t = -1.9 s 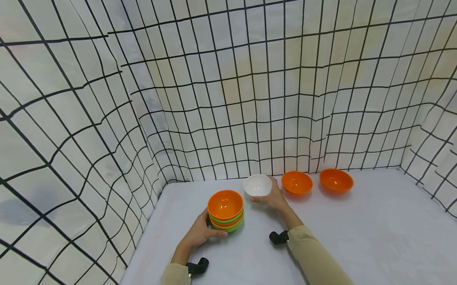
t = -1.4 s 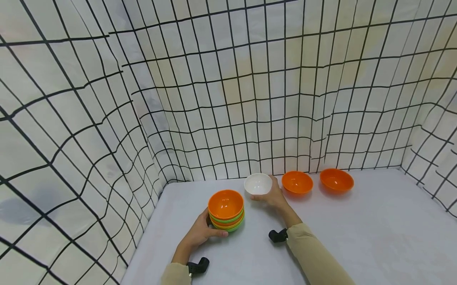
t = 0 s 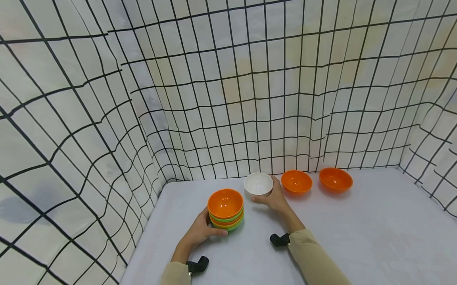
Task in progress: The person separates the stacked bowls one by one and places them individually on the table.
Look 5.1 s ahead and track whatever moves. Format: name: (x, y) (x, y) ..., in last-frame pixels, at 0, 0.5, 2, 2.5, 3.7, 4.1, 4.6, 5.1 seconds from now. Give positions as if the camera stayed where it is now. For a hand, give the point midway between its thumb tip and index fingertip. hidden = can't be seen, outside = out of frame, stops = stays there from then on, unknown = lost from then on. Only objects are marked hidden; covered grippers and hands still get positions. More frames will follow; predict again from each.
orange bowl: (225, 203) (225, 203) (225, 204) (225, 203) (229, 194) (234, 191) (258, 191) (288, 199)
right hand: (252, 186) (252, 182) (218, 202) (218, 200) (221, 192) (228, 189) (250, 190) (278, 199)

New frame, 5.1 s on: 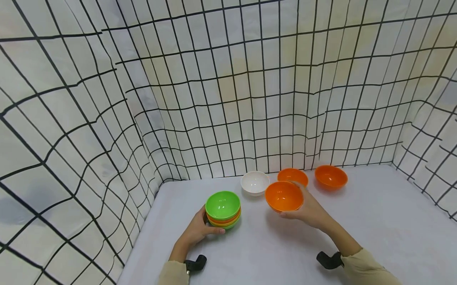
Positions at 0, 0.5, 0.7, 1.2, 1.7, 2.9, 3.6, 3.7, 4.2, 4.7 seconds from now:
orange bowl: (284, 197) (311, 201) (320, 203) (338, 203) (347, 203) stops
right hand: (274, 197) (301, 200) (310, 201) (328, 203) (339, 203) (341, 202) (342, 201) (343, 200) (332, 188) (269, 198)

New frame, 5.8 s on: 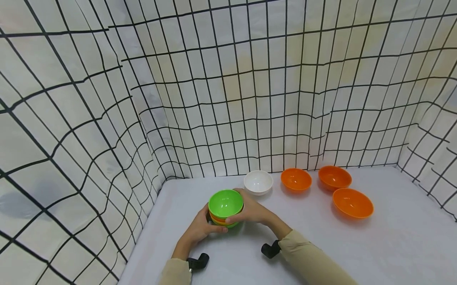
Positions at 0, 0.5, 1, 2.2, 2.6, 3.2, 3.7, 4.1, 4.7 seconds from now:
green bowl: (226, 204) (226, 204) (226, 203) (242, 193) (253, 193) (271, 196) (286, 202) (296, 205) (305, 207)
right hand: (218, 204) (218, 203) (218, 201) (234, 192) (245, 193) (263, 196) (277, 201) (287, 204) (297, 205)

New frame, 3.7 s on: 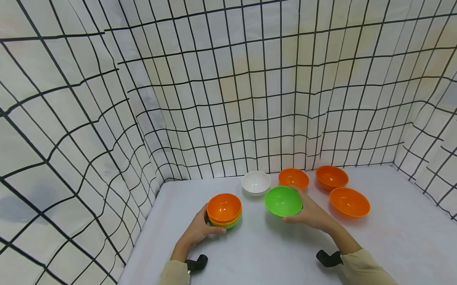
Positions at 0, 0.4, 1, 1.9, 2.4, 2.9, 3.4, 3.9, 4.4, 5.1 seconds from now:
green bowl: (283, 202) (293, 204) (302, 207) stops
right hand: (274, 201) (285, 204) (295, 205) (295, 206) (295, 205) (294, 205) (295, 203) (292, 197) (257, 199) (225, 206)

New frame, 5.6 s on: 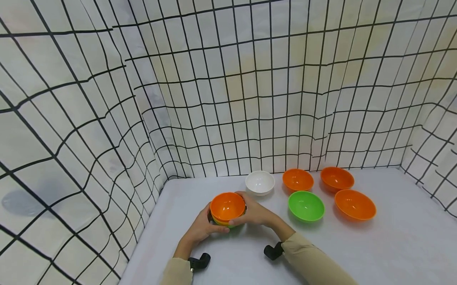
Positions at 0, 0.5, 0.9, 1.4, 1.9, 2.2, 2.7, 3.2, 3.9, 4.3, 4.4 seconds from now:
orange bowl: (228, 207) (227, 207) (227, 207) (227, 206) (228, 205) (230, 201) (236, 197) (245, 195) (257, 201) (259, 207) (259, 208)
right hand: (223, 205) (221, 205) (221, 205) (221, 205) (221, 203) (223, 199) (229, 196) (237, 194) (250, 199) (252, 204) (253, 205)

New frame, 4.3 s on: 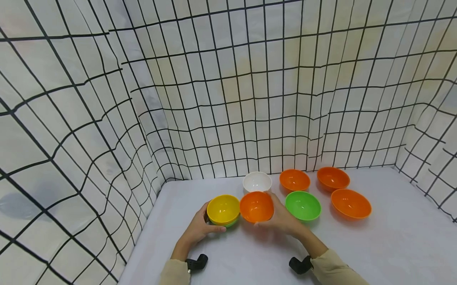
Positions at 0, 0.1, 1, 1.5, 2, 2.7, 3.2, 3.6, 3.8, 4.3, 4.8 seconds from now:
right hand: (250, 205) (250, 205) (254, 209) (254, 208) (253, 208) (254, 208) (253, 206) (246, 203) (239, 205) (220, 206) (216, 208)

